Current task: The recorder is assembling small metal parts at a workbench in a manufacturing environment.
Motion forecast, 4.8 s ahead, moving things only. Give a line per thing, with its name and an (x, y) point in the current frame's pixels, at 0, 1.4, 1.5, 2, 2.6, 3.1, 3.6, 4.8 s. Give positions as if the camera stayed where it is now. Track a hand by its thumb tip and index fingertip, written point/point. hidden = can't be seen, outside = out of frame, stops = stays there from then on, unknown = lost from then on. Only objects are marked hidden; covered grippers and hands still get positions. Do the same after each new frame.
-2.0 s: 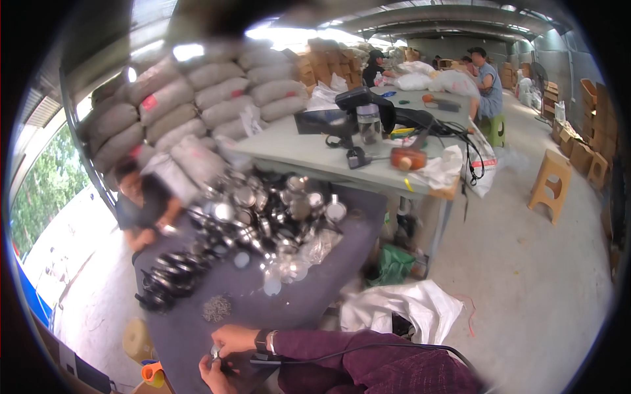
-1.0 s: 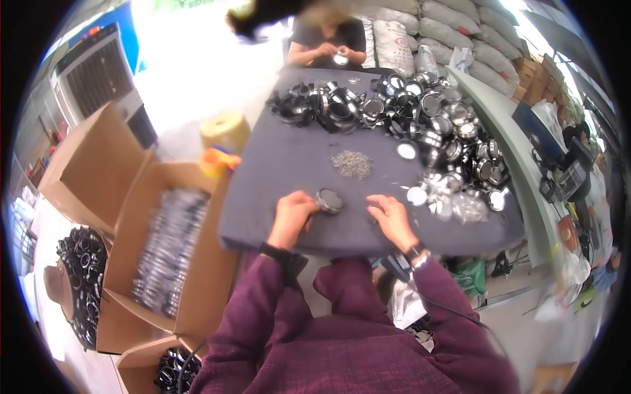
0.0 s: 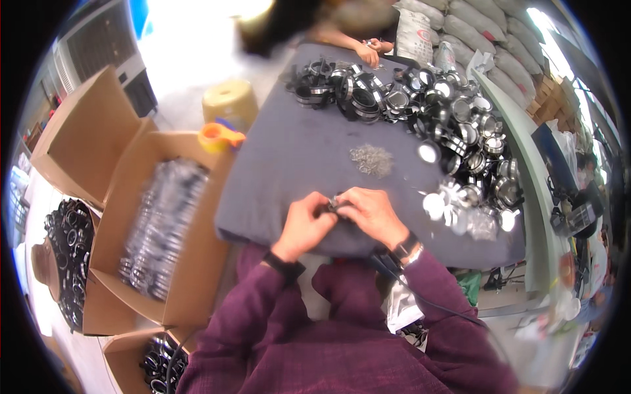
round metal lid assembly with black handle: (332, 206) (439, 108) (423, 104) hidden hidden hidden hidden hidden
left hand: (332, 213)/(328, 207) (328, 209)/(327, 203) (325, 208)/(324, 202) (280, 207)/(285, 202) (149, 355)/(149, 358) (192, 338)/(178, 339) (238, 243)/(238, 228) (267, 207)/(268, 199)
right hand: (341, 212)/(345, 202) (431, 103)/(433, 106) (416, 121)/(417, 124) (365, 211)/(369, 213) (371, 218)/(374, 217) (376, 220)/(378, 217) (359, 215)/(364, 210) (358, 219)/(363, 213)

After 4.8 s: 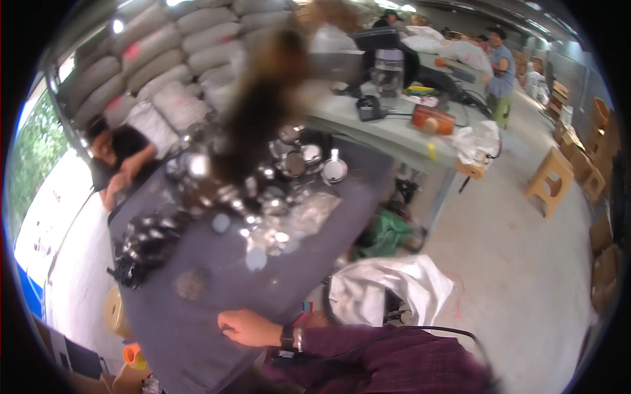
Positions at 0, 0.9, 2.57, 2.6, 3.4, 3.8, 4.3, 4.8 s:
metal ring with black handle: hidden outside (201, 331) stops
round metal lid disc: hidden hidden hidden hidden (270, 249) (252, 270) (225, 300) (196, 332)
left hand: (207, 361)/(202, 355) outside (216, 340)/(196, 327) (216, 339)/(197, 328) (215, 338)/(196, 325) (217, 338)/(200, 327) (216, 337)/(197, 323) (216, 339)/(186, 326)
right hand: (228, 332)/(225, 325) (222, 332)/(222, 339) (251, 253)/(251, 251) (250, 252)/(251, 251) (264, 241)/(261, 235) (254, 290)/(251, 290) (257, 314)/(256, 308) (207, 320)/(203, 318)

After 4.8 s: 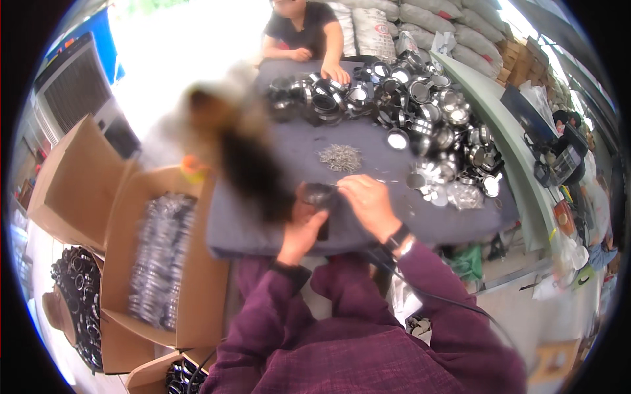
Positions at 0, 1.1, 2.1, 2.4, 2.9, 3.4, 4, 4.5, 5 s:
small metal pin: hidden hidden hidden (383, 173) (372, 173) (360, 173) (324, 202) (321, 201) hidden
left hand: (325, 212)/(304, 181) (327, 214)/(319, 190) (314, 203)/(317, 194) (312, 202)/(316, 195) (314, 204)/(317, 197) stops
right hand: (343, 192)/(343, 187) (329, 205)/(326, 198) (374, 179)/(373, 179) (389, 175)/(389, 175) (377, 169)/(380, 168) (362, 171)/(364, 170) (329, 207)/(331, 205) stops

